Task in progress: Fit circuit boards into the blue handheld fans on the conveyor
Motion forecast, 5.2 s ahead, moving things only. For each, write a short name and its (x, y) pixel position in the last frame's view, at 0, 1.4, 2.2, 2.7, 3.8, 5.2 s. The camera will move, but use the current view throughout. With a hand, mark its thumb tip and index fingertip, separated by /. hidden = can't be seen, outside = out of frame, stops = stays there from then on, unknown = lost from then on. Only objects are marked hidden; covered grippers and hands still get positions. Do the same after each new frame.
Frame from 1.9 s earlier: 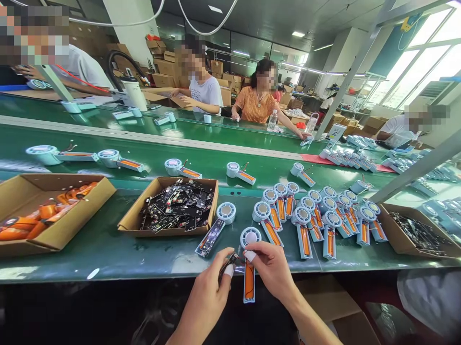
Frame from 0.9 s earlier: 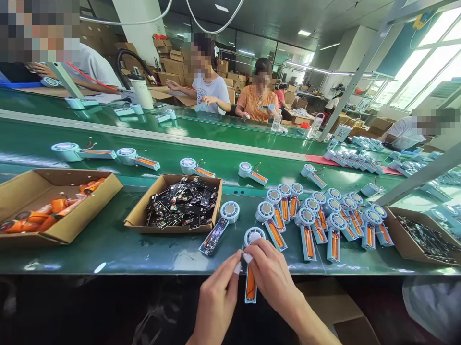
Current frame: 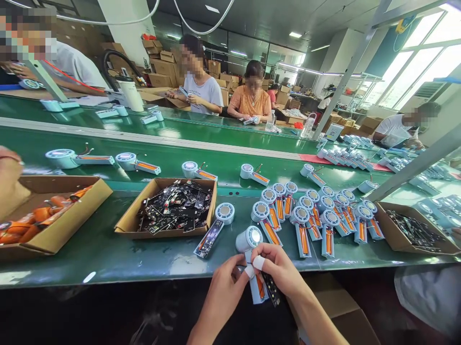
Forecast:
blue handheld fan: (254, 261) (242, 262) (243, 256) (245, 244) (245, 220) (266, 163)
blue handheld fan: (216, 228) (216, 228) (216, 228) (216, 228) (228, 222) (257, 165)
black circuit board: (271, 287) (252, 271) (257, 271) (251, 260) (244, 224) hidden
left hand: (253, 266)/(251, 259) (233, 259)/(245, 251) (239, 259)/(241, 247) (241, 255)/(247, 248) (203, 247)/(216, 245) unknown
right hand: (252, 259)/(253, 264) (241, 274)/(259, 298) (255, 272)/(249, 251) (256, 268)/(253, 239) (235, 239)/(236, 231) (257, 171)/(259, 167)

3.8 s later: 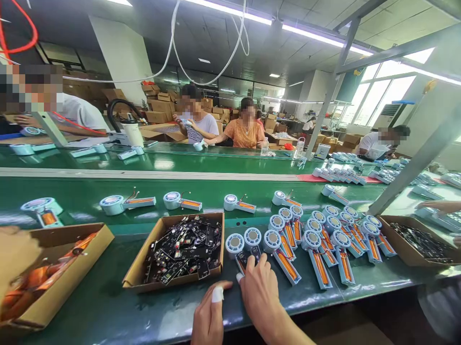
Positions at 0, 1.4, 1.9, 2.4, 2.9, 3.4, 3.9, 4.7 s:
blue handheld fan: (254, 251) (266, 187) (277, 189) stops
blue handheld fan: (238, 256) (258, 190) (269, 190) stops
blue handheld fan: (238, 204) (238, 204) (236, 191) (208, 189) (271, 273) (279, 267) (273, 267) (273, 267)
blue handheld fan: (181, 202) (181, 202) (181, 202) (198, 194) (252, 287) (258, 281) (250, 278) (253, 302)
black circuit board: hidden hidden hidden hidden hidden (160, 249) (224, 330) (230, 317)
right hand: (249, 275)/(248, 266) (260, 197)/(261, 192) (237, 207)/(237, 204) (205, 197)/(208, 192) (262, 295)/(264, 296) (292, 290)/(274, 281) (248, 299)/(253, 305) (250, 305)/(241, 311)

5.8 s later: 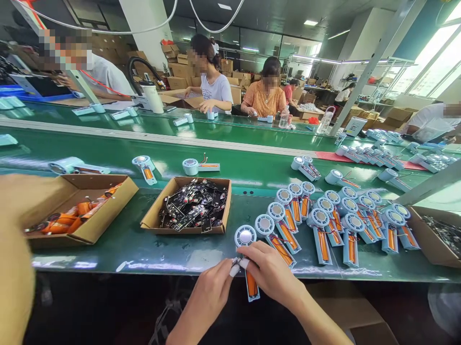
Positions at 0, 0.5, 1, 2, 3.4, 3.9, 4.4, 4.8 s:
black circuit board: (235, 264) (225, 262) (230, 260) (230, 264) (233, 265) (223, 270) (234, 262) (230, 266)
left hand: (231, 267)/(236, 279) (223, 265)/(228, 250) (224, 275)/(236, 268) (231, 264)/(236, 269) (229, 270)/(234, 258) (229, 269)/(236, 261) (222, 273)/(237, 254) (220, 275)/(230, 251)
right hand: (245, 260)/(235, 259) (262, 253)/(258, 248) (240, 248)/(233, 248) (241, 263)/(230, 266) (243, 254)/(234, 257) (241, 257)/(232, 259) (244, 266)/(236, 268) (238, 262)/(239, 263)

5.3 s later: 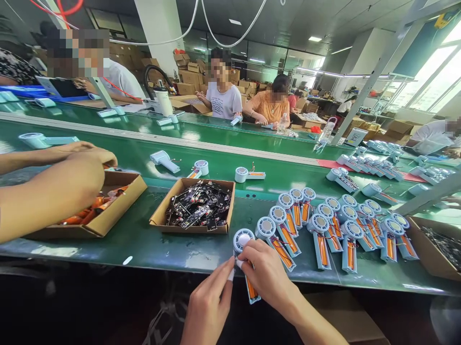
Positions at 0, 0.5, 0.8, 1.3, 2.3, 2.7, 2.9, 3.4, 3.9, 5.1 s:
blue handheld fan: (249, 265) (247, 264) (247, 267) (247, 267) (233, 263) (240, 266) (242, 268) (240, 261) (239, 258) (239, 254)
black circuit board: (235, 264) (235, 266) (238, 272) (267, 300) (254, 275) (251, 311) (258, 299) (256, 292) (257, 276) (246, 280)
left hand: (226, 275)/(238, 260) (227, 272)/(238, 262) (228, 270)/(241, 265) (240, 266)/(240, 259) (234, 260)/(233, 252) (234, 261)/(244, 251) (240, 270)/(243, 253) (239, 263)/(236, 250) (234, 261)/(234, 248) (235, 254)/(235, 245)
right hand: (243, 260)/(239, 265) (240, 261)/(231, 261) (238, 264)/(236, 268) (249, 259)/(247, 263) (258, 265)/(255, 273) (238, 279)/(245, 310) (252, 259)/(251, 296) (251, 280)/(244, 286) (248, 288)/(244, 269) (248, 296)/(237, 255)

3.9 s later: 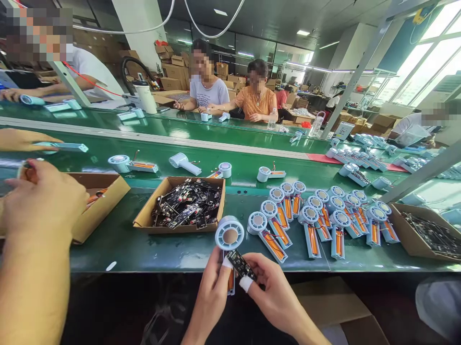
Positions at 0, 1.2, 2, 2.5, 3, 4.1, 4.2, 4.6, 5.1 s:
blue handheld fan: (266, 236) (266, 236) (266, 236) (266, 236) (266, 236) (256, 259) (255, 258) (256, 253) (256, 252)
blue handheld fan: (230, 254) (230, 250) (236, 244) (238, 228) (231, 227) stops
black circuit board: (243, 268) (235, 270) (240, 259) (239, 236) (223, 237) stops
black circuit board: hidden hidden hidden hidden (209, 242) (231, 264) stops
left hand: (225, 257)/(226, 245) (227, 251)/(227, 241) (240, 240)/(244, 243) (201, 229)/(206, 218) (206, 251)/(196, 255) (233, 257)/(226, 240) (230, 257)/(222, 239) (230, 261)/(227, 254) (237, 250)/(240, 255)
right hand: (240, 282)/(236, 264) (241, 290)/(229, 251) (233, 275)/(236, 241) (244, 251)/(244, 231) (276, 251)/(269, 241) (255, 258)/(249, 260) (253, 261)/(247, 263) (257, 251)/(244, 248) (264, 253)/(248, 244)

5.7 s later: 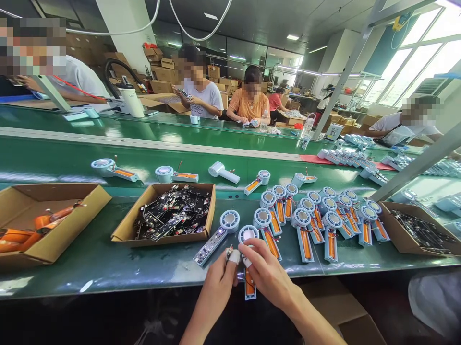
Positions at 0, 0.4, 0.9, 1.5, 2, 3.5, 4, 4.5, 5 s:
black circuit board: (228, 259) (229, 256) (234, 259) (238, 263) (237, 262) (234, 265) (229, 265) (231, 261) (232, 265)
right hand: (254, 260)/(236, 246) (252, 258)/(239, 253) (249, 261)/(242, 264) (248, 258)/(245, 266) (247, 258)/(240, 259) (238, 260)/(232, 266) (249, 256)/(238, 256) (248, 253)/(239, 257) (247, 260)/(239, 262)

